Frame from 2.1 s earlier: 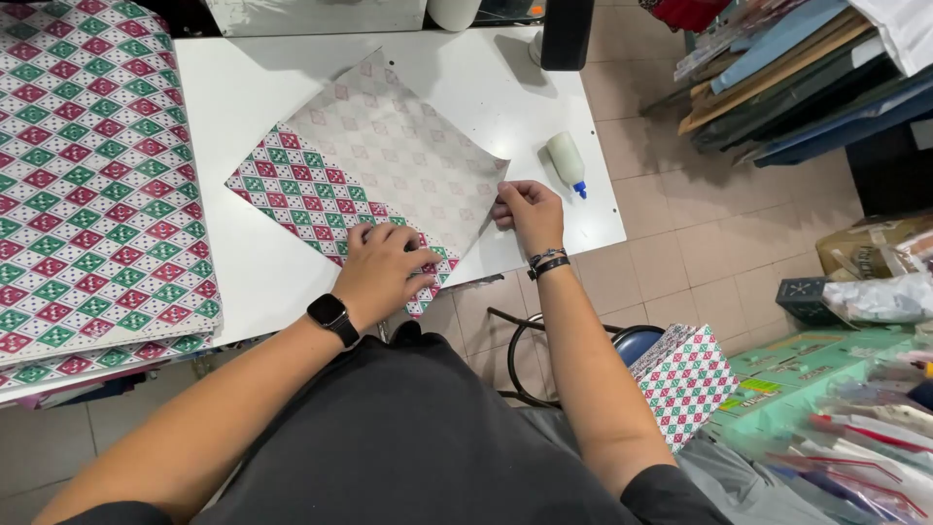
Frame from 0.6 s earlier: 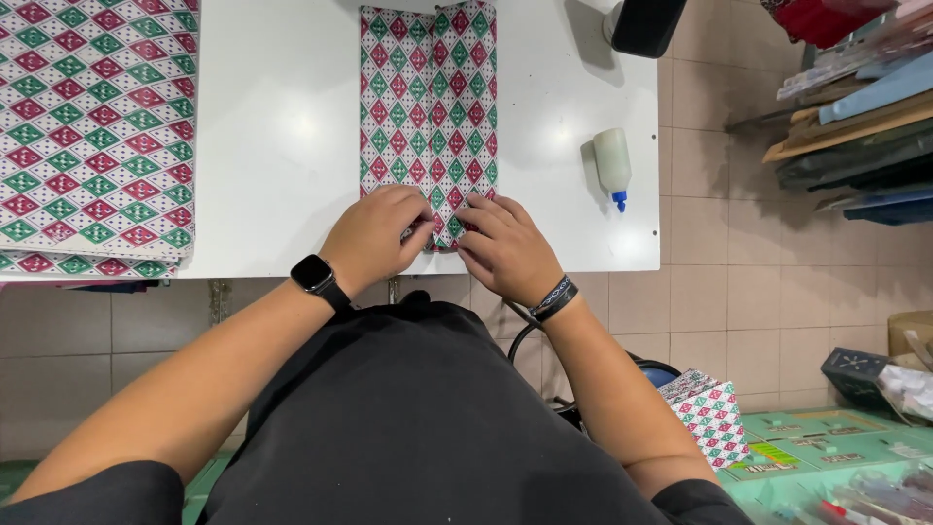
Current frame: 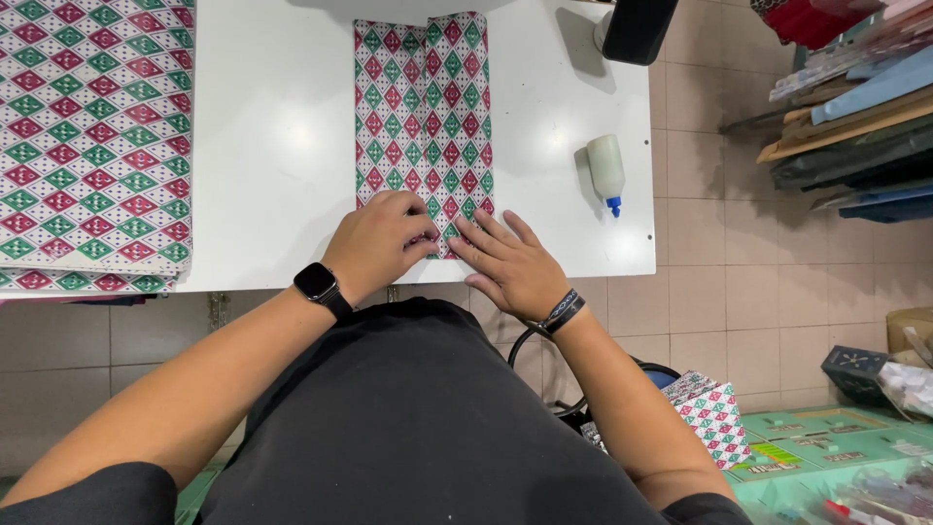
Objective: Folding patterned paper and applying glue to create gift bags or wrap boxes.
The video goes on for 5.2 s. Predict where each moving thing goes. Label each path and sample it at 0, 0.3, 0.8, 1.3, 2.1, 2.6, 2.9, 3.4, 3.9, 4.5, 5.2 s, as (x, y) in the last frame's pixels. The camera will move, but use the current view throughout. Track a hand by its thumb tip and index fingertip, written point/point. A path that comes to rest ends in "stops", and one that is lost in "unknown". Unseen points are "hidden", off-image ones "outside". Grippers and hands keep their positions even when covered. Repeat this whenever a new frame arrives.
diamond-patterned paper sheet: (424, 137) (427, 133) (426, 131) (417, 136) (422, 158) (423, 168) (380, 181) (308, 216) (247, 161) (241, 183) (241, 183)
left hand: (430, 246)/(429, 237) (434, 246)/(444, 241) (439, 258)/(468, 264) (433, 250)/(469, 263) (390, 210)/(370, 157) (384, 211)/(344, 152) (381, 271)/(324, 217) (305, 302)/(319, 261) (314, 300)/(342, 249) (280, 296)/(288, 248) (278, 341)/(278, 270)
right hand: (463, 280)/(448, 241) (485, 303)/(472, 243) (502, 188)/(486, 150) (480, 76)/(484, 28) (430, 223)/(460, 155) (491, 193)/(539, 151) (516, 206)/(556, 172) (404, 315)/(430, 276) (345, 280)/(353, 227) (391, 289)/(399, 250) (395, 303)/(426, 267)

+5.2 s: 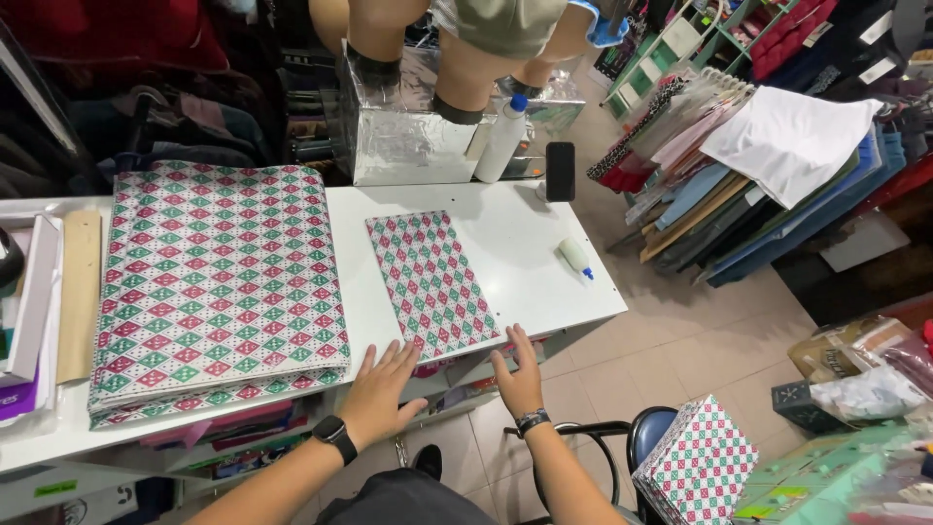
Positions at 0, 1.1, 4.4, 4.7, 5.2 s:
diamond-patterned paper sheet: (430, 283) (435, 301) (708, 456) (691, 450) (691, 450)
left hand: (427, 400)/(419, 347) (357, 364)/(341, 328) (257, 398)/(252, 390) (340, 377)/(330, 354) (338, 364)/(333, 347)
right hand: (495, 353)/(505, 327) (485, 351)/(487, 362) (683, 512)/(667, 524) (566, 445)/(568, 459) (537, 414)/(538, 418)

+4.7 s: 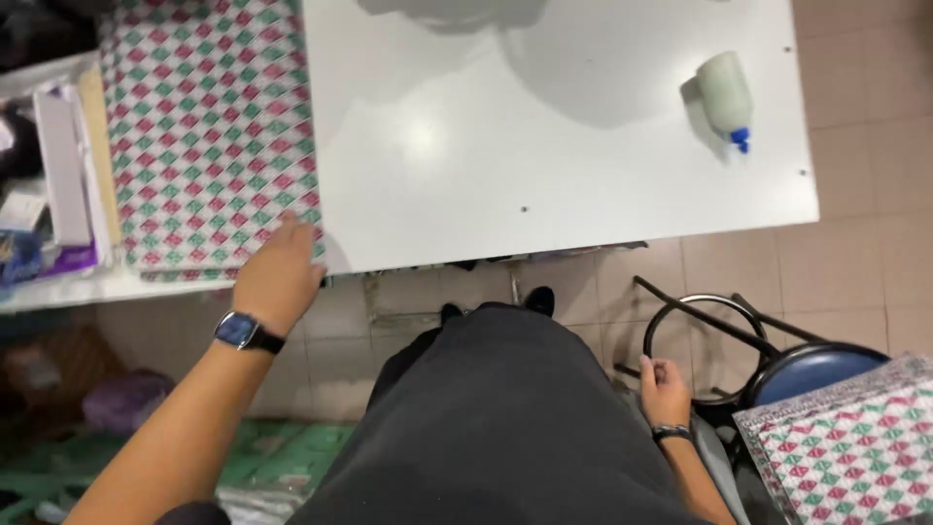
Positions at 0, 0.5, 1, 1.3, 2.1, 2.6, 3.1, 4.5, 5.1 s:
diamond-patterned paper sheet: (216, 128) (216, 128) (216, 128) (216, 128) (205, 167) (204, 169) (195, 167) (189, 157) (443, 155)
left hand: (314, 268)/(310, 238) (305, 257)/(300, 237) (299, 266)/(291, 237) (299, 258)/(285, 234) (265, 266)/(264, 240) (250, 246)/(263, 239) (234, 232)/(244, 232) outside outside/(283, 24)
right hand: (645, 360)/(646, 372) (629, 307)/(634, 309) (514, 306)/(515, 304) (363, 306)/(368, 306) (301, 266)/(316, 244) (301, 250)/(315, 244) (295, 246)/(309, 244) (416, 205)/(412, 186) (526, 95)/(579, 25)

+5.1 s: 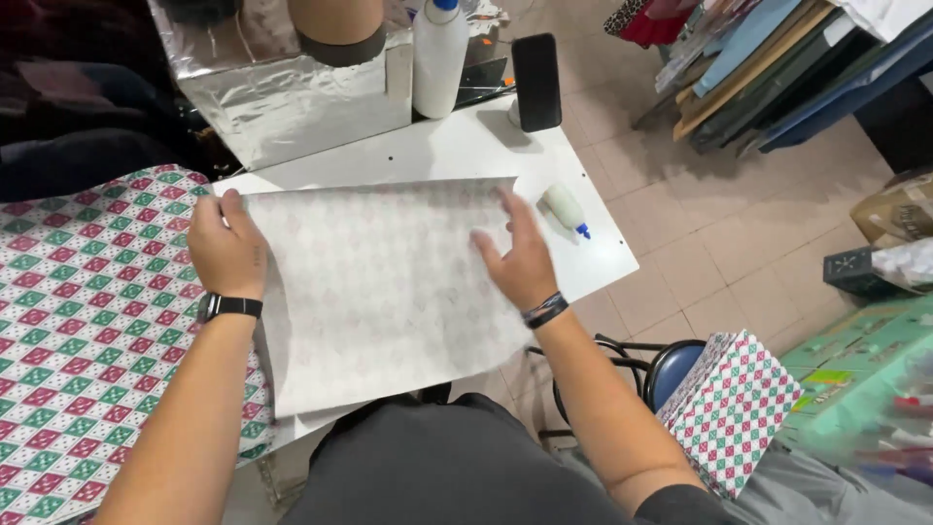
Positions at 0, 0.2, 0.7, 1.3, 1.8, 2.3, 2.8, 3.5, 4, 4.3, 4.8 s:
diamond-patterned paper sheet: (386, 289) (391, 264) (383, 247) (384, 260) (382, 266) (380, 273) (380, 270) (372, 262) (373, 262) (389, 260) (388, 264)
small glue bottle with blue cap: (564, 209) (564, 209) (564, 209) (522, 150) (480, 113) (483, 122) (499, 153) (534, 216) (551, 255) (587, 241) (610, 236)
left hand: (226, 195)/(233, 214) (230, 194)/(220, 207) (475, 213)/(460, 179) (479, 209)/(464, 165) (481, 218)/(458, 166) (481, 219)/(454, 174) (478, 208)/(458, 161) (490, 233)/(462, 158) (484, 230)/(461, 180) (478, 231)/(469, 198) (351, 344)/(346, 306)
right hand: (477, 232)/(503, 186) (446, 285)/(457, 236) (476, 278)/(465, 249) (505, 148)/(513, 135) (458, 115)/(469, 108) (462, 125)/(473, 124) (478, 156)/(489, 153) (513, 220)/(523, 217) (529, 260)/(539, 260) (588, 228)/(571, 237) (627, 224)/(602, 220)

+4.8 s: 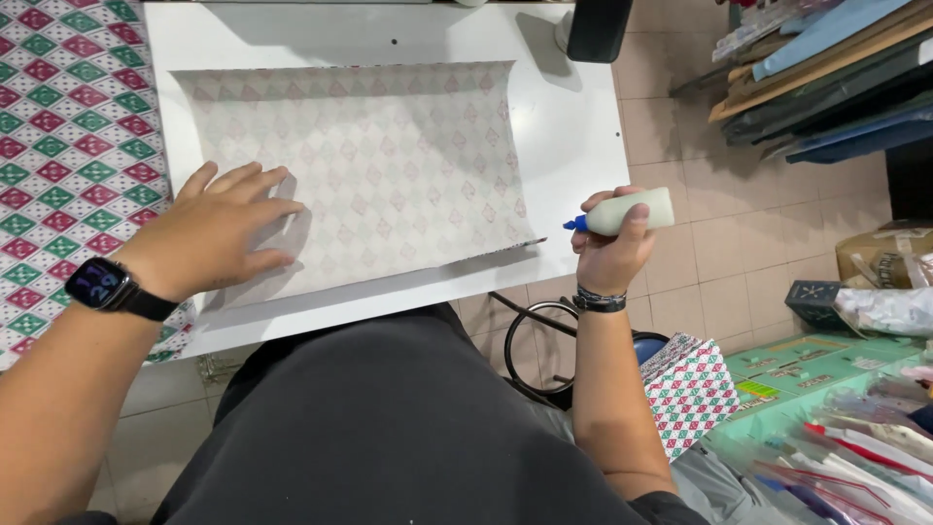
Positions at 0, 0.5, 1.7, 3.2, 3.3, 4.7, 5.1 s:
diamond-patterned paper sheet: (357, 175) (357, 158) (330, 174) (360, 182) (358, 178) (361, 186) (367, 189)
small glue bottle with blue cap: (624, 214) (355, 242) (270, 287) (501, 256) (518, 253) (591, 188) (591, 188)
left hand: (291, 261)/(294, 214) (275, 257)/(272, 219) (236, 281)/(261, 236) (239, 295)/(269, 232) (237, 295)/(270, 232) (238, 161)/(128, 81) (215, 115)/(174, 84)
right hand: (650, 208)/(621, 193) (322, 251)/(340, 215) (224, 302)/(257, 270) (467, 260)/(495, 243) (483, 255)/(510, 240) (445, 195)/(459, 161) (396, 237)/(394, 163)

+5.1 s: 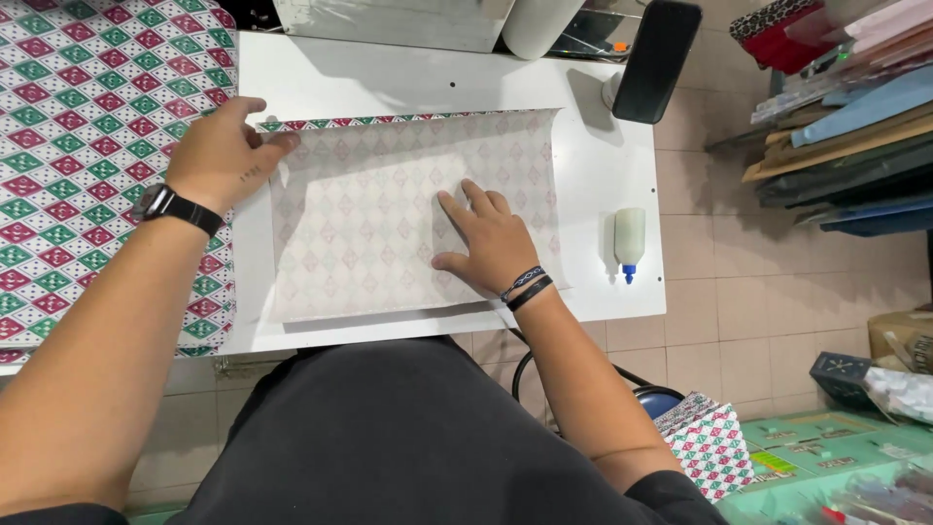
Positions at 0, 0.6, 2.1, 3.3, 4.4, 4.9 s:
diamond-patterned paper sheet: (414, 216) (427, 224) (472, 204) (473, 194) (474, 201) (471, 202)
left hand: (293, 137)/(262, 106) (278, 223)/(292, 230) (437, 200)/(457, 191) (404, 328)/(441, 310) (347, 329)/(391, 293) (386, 164)/(389, 97)
right hand: (434, 263)/(442, 195) (427, 267)/(447, 194) (444, 270)/(456, 276) (445, 273)/(460, 275) (374, 310)/(408, 299) (377, 314)/(414, 301)

